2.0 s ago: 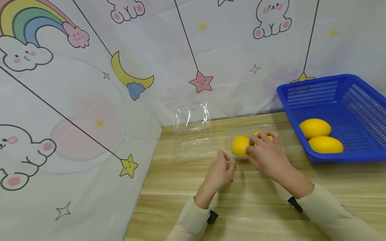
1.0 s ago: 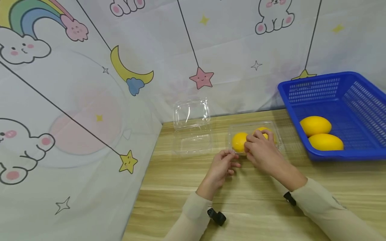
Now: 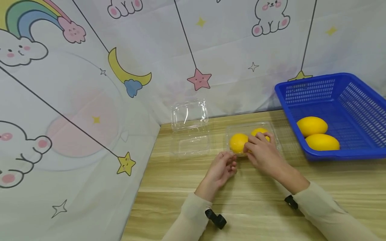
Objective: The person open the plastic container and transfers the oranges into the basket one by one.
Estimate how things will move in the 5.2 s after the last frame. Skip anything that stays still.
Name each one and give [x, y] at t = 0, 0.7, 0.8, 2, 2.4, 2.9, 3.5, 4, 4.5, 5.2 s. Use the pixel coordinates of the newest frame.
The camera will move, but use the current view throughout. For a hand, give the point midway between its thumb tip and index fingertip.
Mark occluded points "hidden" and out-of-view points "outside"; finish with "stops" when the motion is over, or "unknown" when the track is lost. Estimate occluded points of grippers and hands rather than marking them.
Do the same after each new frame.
large clear plastic clamshell container: [252, 139] [252, 138] [253, 138] [251, 139] [252, 138] [251, 136] [250, 134] [250, 131] [249, 126] [246, 122]
left hand: [228, 153] [247, 152] [253, 149] [259, 143] [259, 143] [256, 140] [254, 137] [252, 133] [241, 127] [236, 153]
right hand: [242, 153] [271, 144] [273, 144] [270, 149] stops

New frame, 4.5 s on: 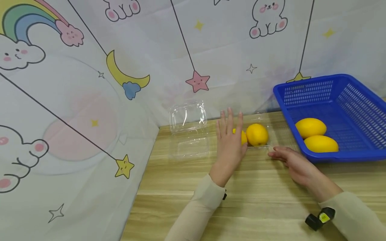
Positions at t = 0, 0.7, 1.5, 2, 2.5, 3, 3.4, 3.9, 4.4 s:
yellow-orange oval fruit: [239, 138] [239, 138] [239, 138] [232, 138] [232, 137] [232, 136] [231, 136] [231, 130] [250, 119]
left hand: [240, 129] [235, 155] [230, 160] [231, 159] stops
right hand: [268, 148] [268, 148] [240, 137] [229, 138] [227, 138] [226, 136] [226, 134] [227, 127] [246, 115]

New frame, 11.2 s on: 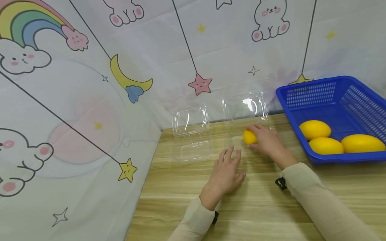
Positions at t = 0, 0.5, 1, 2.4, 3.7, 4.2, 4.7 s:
yellow-orange oval fruit: [253, 137] [253, 133] [263, 124] [347, 113] hidden hidden [341, 127]
right hand: [243, 136] [244, 132] [252, 124] [339, 108] unknown

